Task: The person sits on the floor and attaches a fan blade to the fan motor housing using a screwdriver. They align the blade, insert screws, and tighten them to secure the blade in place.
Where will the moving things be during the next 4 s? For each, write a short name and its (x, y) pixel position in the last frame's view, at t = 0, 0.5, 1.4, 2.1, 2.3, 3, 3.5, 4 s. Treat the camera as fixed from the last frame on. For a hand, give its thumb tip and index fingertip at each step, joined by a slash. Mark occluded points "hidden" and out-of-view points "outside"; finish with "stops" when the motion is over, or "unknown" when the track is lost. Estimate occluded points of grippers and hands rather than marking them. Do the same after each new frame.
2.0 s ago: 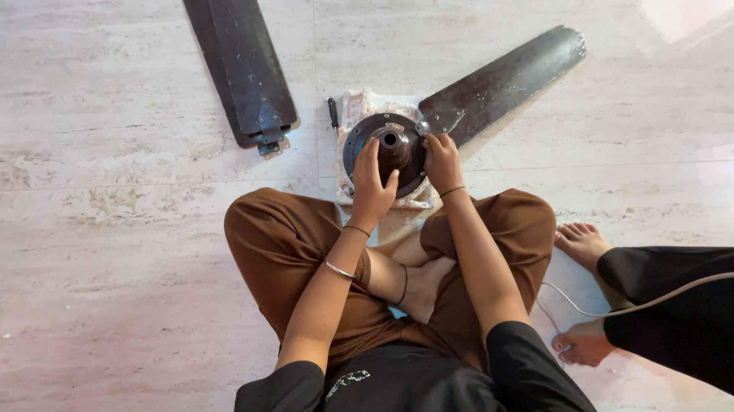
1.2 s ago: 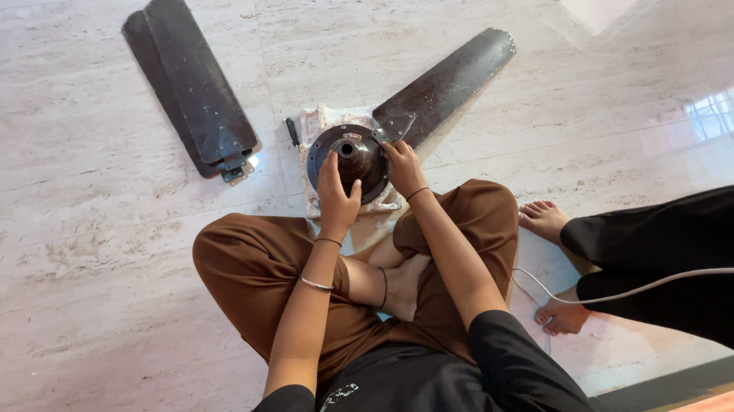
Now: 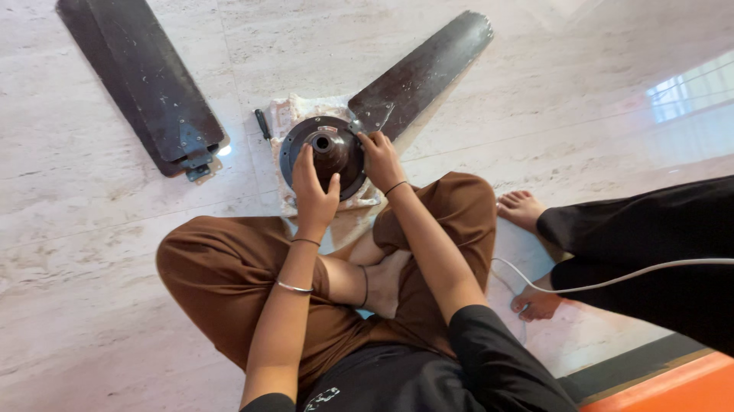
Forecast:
left hand: (336, 176)/(309, 145) (343, 171)/(316, 139) (347, 169)/(321, 137) (347, 168)/(323, 137) (346, 169)/(321, 137) (346, 171)/(319, 138) (342, 174)/(315, 142) (339, 175)/(314, 143)
right hand: (367, 147)/(359, 132) (375, 141)/(366, 125) (377, 138)/(371, 129) (378, 137)/(377, 133) (379, 138)/(376, 130) (372, 139)/(373, 134) (366, 142)/(367, 136) (365, 141)/(366, 137)

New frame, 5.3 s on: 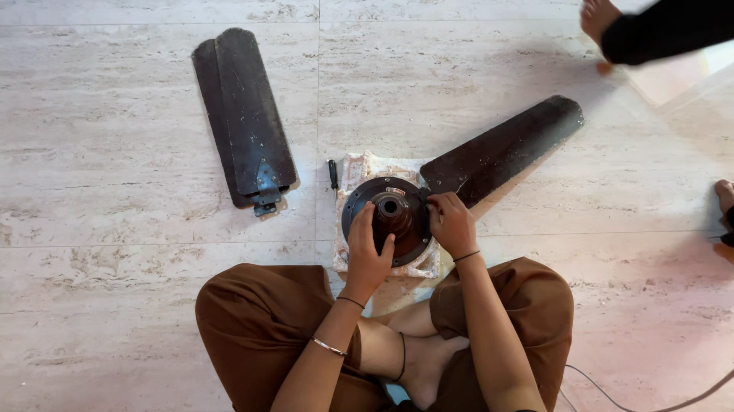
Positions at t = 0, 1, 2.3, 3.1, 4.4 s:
left hand: (391, 236)/(372, 204) (387, 236)/(369, 206) (387, 237)/(369, 206) (385, 239)/(366, 207) (365, 238)/(342, 215)
right hand: (433, 207)/(431, 202) (424, 202)/(427, 203) (430, 211)/(423, 205) (425, 203)/(427, 200) (421, 230)/(436, 239)

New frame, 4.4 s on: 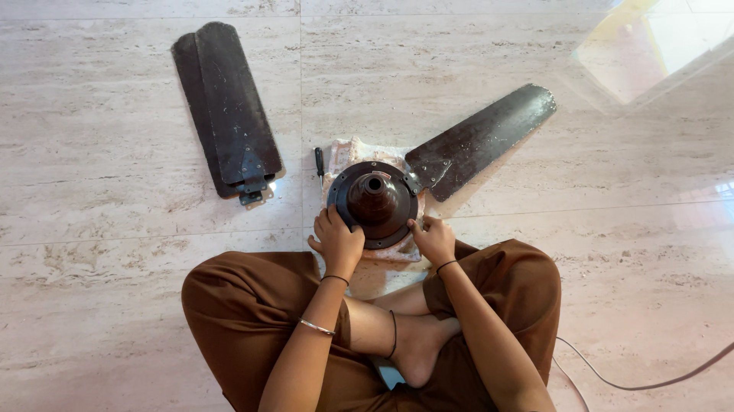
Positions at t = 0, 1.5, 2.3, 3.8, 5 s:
dark brown fan blade: (481, 141) (489, 147) (492, 155) (505, 167) (500, 169)
left hand: (354, 230)/(330, 207) (355, 224)/(334, 201) (355, 224)/(334, 201) (416, 223)/(413, 198) (419, 226)/(412, 203)
right hand: (409, 222)/(423, 230) (452, 185)/(456, 187) (449, 188)/(453, 197) (455, 203)/(457, 205) (462, 206)/(489, 205)

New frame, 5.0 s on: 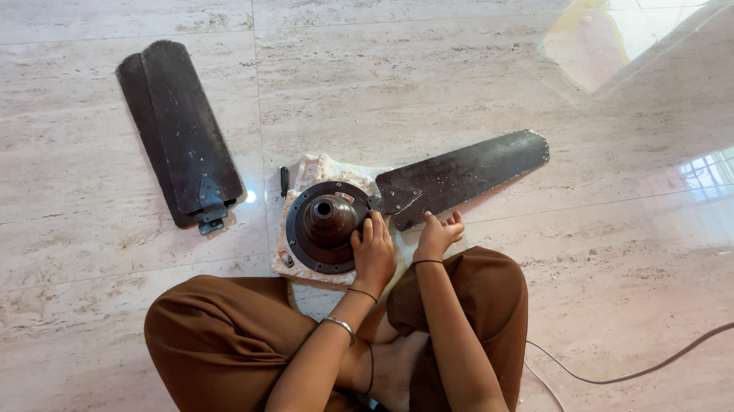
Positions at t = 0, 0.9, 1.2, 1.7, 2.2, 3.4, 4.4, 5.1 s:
right hand: (428, 214)/(455, 212) (381, 215)/(376, 211) (374, 208)/(384, 215) (380, 216)/(382, 214) (377, 210)/(384, 214) stops

